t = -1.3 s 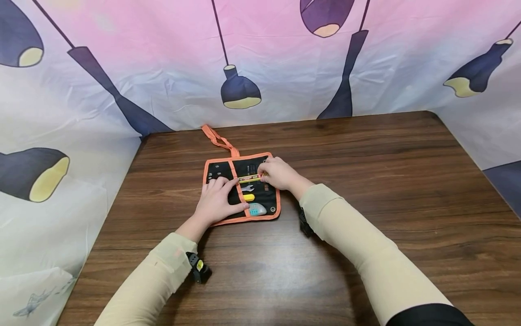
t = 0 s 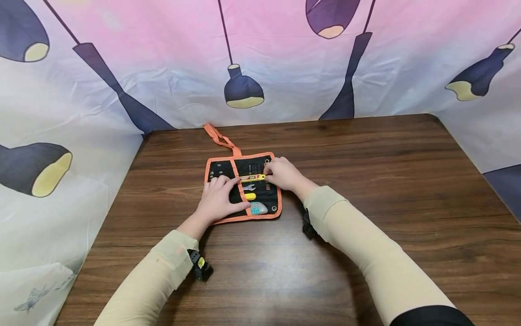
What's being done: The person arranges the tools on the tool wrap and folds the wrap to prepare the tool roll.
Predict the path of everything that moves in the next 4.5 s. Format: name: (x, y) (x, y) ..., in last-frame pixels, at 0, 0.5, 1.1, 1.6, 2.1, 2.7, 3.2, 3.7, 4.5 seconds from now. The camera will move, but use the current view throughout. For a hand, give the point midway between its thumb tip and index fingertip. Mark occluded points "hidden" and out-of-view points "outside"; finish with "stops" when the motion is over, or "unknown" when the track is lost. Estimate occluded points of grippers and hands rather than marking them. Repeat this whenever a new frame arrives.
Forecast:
yellow utility knife: (252, 178) (248, 179) (245, 179) stops
right hand: (258, 178) (251, 179) (243, 179) (239, 179) (237, 179) (238, 181) (242, 177) (255, 171) (279, 172)

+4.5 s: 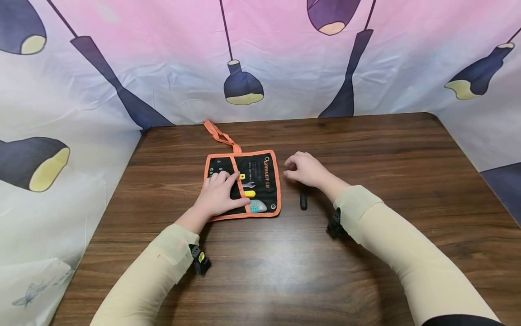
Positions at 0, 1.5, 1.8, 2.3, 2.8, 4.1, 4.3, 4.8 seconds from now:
black screwdriver: (304, 196) (306, 192) (302, 192) (300, 193) (302, 182) (268, 168) (266, 169) (259, 167)
right hand: (278, 169) (298, 191) (299, 190) (297, 195) (300, 187) (267, 169) (265, 169) (259, 167)

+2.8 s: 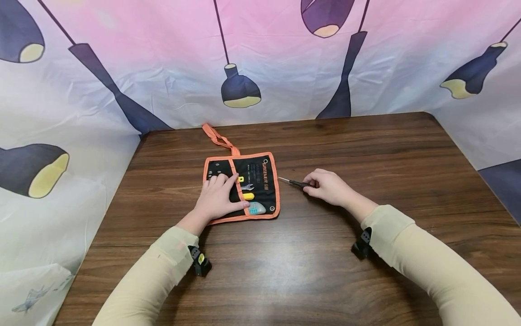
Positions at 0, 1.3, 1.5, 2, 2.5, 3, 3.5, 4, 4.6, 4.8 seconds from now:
black screwdriver: (296, 184) (266, 170) (265, 171) (258, 170) (252, 171) (246, 171) stops
right hand: (298, 189) (265, 171) (263, 171) (257, 169) (252, 170) (245, 171) (242, 171) (240, 171) (248, 170) (247, 171)

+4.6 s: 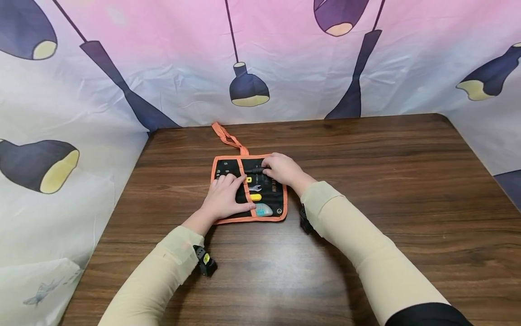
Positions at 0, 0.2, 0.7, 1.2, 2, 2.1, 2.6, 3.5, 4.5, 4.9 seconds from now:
right hand: (255, 170) (254, 171) (247, 171) (244, 170) (238, 172) (238, 171) (238, 171) (242, 170) (256, 183) (259, 190)

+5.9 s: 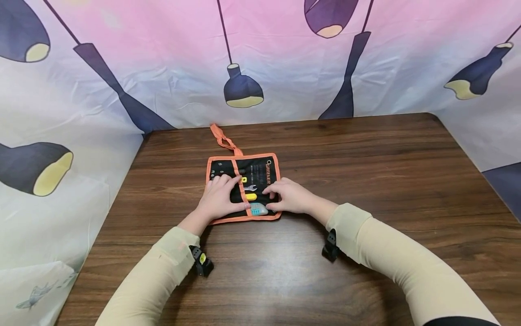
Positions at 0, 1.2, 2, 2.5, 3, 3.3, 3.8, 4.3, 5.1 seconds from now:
black tool wrap with orange trim: (243, 188) (243, 188) (243, 189) (243, 188) (243, 187) (242, 184) (242, 179) stops
left hand: (239, 191) (232, 197) (225, 211) (222, 216) (221, 212) (220, 208) (219, 201) (216, 198) (210, 191)
right hand: (258, 202) (259, 203) (259, 204) (259, 203) (257, 206) (255, 206) (257, 201) (260, 192) (262, 180)

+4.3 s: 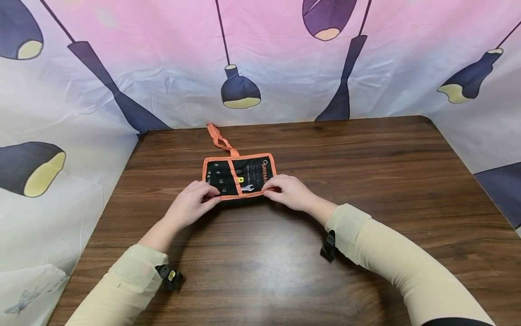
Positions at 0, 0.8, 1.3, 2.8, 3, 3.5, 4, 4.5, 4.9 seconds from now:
right hand: (257, 193) (259, 181) (260, 180) (262, 184) (262, 183) (262, 183) (260, 183) stops

